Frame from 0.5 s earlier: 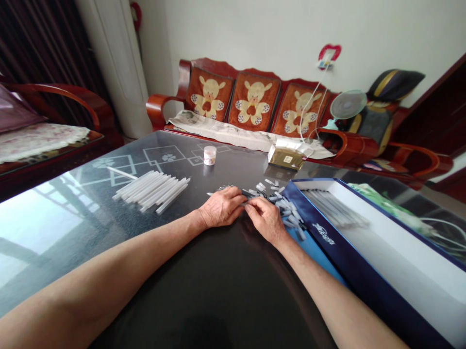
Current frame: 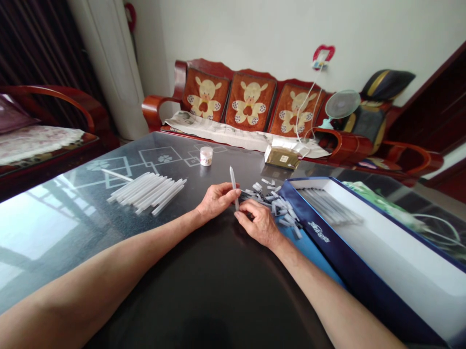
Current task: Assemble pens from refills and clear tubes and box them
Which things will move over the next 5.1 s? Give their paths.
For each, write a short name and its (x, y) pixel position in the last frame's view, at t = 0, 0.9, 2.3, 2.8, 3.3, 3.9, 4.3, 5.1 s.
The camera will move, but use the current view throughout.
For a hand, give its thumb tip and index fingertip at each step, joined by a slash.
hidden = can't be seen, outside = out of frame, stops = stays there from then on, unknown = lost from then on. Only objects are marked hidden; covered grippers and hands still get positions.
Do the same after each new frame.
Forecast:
clear pen tube with refill (first pen): (234, 188) hidden (238, 202) (239, 203) (240, 203) (239, 203) (244, 202) (331, 200)
left hand: (241, 190)/(240, 189) (241, 205)/(243, 198) (240, 204)/(236, 205) (239, 204)/(233, 208) (239, 205)/(233, 208) (236, 204)/(232, 209) (240, 203)/(241, 199) (233, 197)/(244, 188)
right hand: (239, 212)/(238, 215) (289, 221)/(283, 224) (246, 200)/(249, 197) (244, 202)/(246, 199) (244, 202)/(245, 200) (243, 203)/(244, 202) (246, 203)/(243, 203) (341, 205)/(341, 207)

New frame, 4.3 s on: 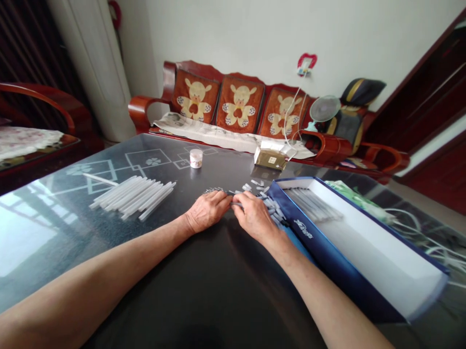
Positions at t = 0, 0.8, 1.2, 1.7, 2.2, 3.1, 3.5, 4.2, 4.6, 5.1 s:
clear pen tube with refill (first pen): (233, 203) (314, 198) hidden hidden hidden hidden hidden hidden hidden hidden
clear pen tube (second pen): (158, 201) (158, 201) (158, 201) (158, 201) (158, 201) (199, 209) (204, 215) (201, 194) (203, 198) (205, 206)
black pen refill: hidden hidden hidden hidden hidden hidden hidden (231, 194) (232, 197) (234, 205)
left hand: (229, 204)/(230, 201) (222, 199)/(232, 189) (220, 198)/(225, 192) (173, 182)/(173, 181) (167, 185)/(165, 186) (203, 191)/(207, 190) (199, 208)/(209, 208) (214, 193)/(218, 189) (217, 199)/(222, 195) (227, 208)/(224, 211)
right hand: (235, 204)/(231, 204) (323, 203)/(323, 205) (264, 197)/(261, 197) (230, 221)/(223, 222) (230, 221)/(223, 224) (240, 212)/(236, 213) (238, 213)/(235, 215) (250, 205)/(245, 201) (247, 207)/(239, 204) (244, 206)/(243, 202)

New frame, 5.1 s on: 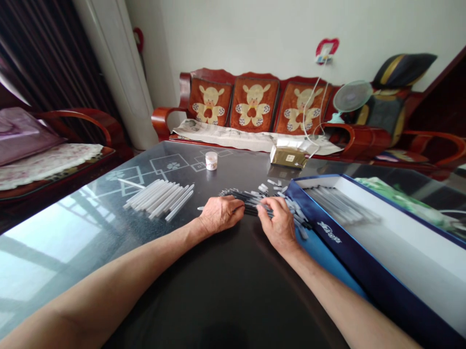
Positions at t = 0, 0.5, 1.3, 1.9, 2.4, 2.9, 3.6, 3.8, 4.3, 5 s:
clear pen tube (second pen): (221, 207) (229, 211) (226, 212) (227, 213) (227, 211) (227, 212) (226, 211) (226, 210) (228, 205) (227, 205)
left hand: (243, 208)/(241, 211) (244, 214)/(252, 203) (242, 213)/(251, 204) (243, 213)/(252, 204) (243, 212)/(252, 204) (243, 210)/(248, 205) stops
right hand: (261, 206)/(259, 203) (259, 208)/(259, 207) (294, 212)/(288, 214) (286, 210)/(282, 210) (278, 207)/(275, 204) (254, 200)/(255, 198) (248, 205)/(250, 202) (247, 205)/(248, 201) (250, 206)/(249, 202) (249, 201)/(248, 206)

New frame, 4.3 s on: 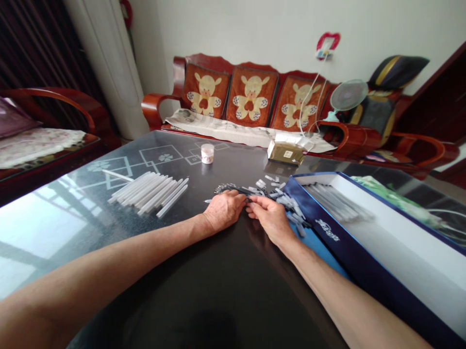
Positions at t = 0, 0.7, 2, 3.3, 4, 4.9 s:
clear pen tube (second pen): (226, 202) (225, 201) (226, 201) (218, 189) (228, 198) (225, 197)
left hand: (244, 202)/(243, 204) (245, 201)/(245, 203) (245, 203)/(246, 204) (222, 180)/(225, 176) (244, 197)/(245, 195) (241, 195)/(241, 192)
right hand: (249, 202)/(248, 198) (249, 197)/(247, 203) (250, 198)/(249, 204) (247, 209)/(243, 209) (283, 193)/(276, 189) (260, 179)/(260, 177)

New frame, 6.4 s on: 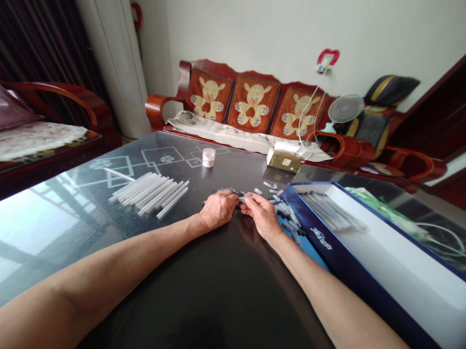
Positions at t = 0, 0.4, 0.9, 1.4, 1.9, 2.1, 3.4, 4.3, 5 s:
clear pen tube (second pen): (224, 202) (225, 201) (232, 198) (229, 201) (226, 200) (227, 200) (340, 208) hidden hidden
clear pen tube (third pen): (173, 202) (173, 202) (173, 202) (173, 202) (173, 202) (173, 202) (173, 202) (188, 205) (220, 219)
left hand: (236, 200)/(235, 206) (235, 202)/(234, 207) (238, 200)/(237, 198) (237, 200)/(233, 205) (238, 201)/(232, 206) (238, 201)/(233, 205) (233, 198)/(239, 190) (197, 184)/(200, 185) (216, 217)/(223, 220)
right hand: (245, 198)/(245, 197) (243, 199)/(244, 198) (247, 197)/(245, 196) (245, 197)/(244, 197) (245, 198)/(245, 197) (245, 196)/(244, 198) (342, 198)/(342, 203) (244, 208)/(240, 210) (242, 205)/(241, 208)

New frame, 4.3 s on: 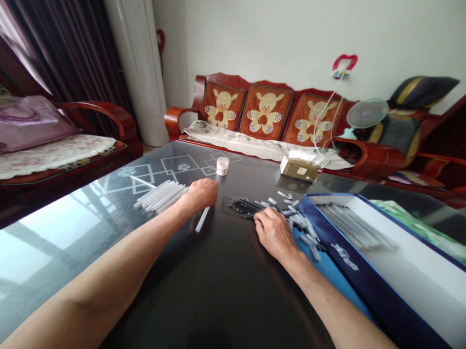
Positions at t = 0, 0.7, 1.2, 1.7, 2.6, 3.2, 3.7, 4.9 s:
clear pen tube (third pen): (205, 213) (236, 229) (229, 203) (232, 203) (239, 205) (242, 208) (238, 208) (239, 202)
black pen refill: hidden hidden (254, 203) (255, 206) (266, 203) hidden hidden hidden
left hand: (213, 193)/(215, 194) (232, 227)/(239, 230) (240, 203)/(246, 200) (243, 206)/(250, 204) (256, 202)/(256, 203) (253, 206)/(261, 199) (252, 205)/(257, 199) (255, 202)/(256, 198)
right hand: (259, 219)/(255, 220) (258, 216)/(256, 218) (266, 209)/(261, 204) (264, 212)/(257, 207) (279, 203)/(273, 198) (265, 208)/(263, 195) (292, 203)/(286, 199) (265, 201)/(263, 198)

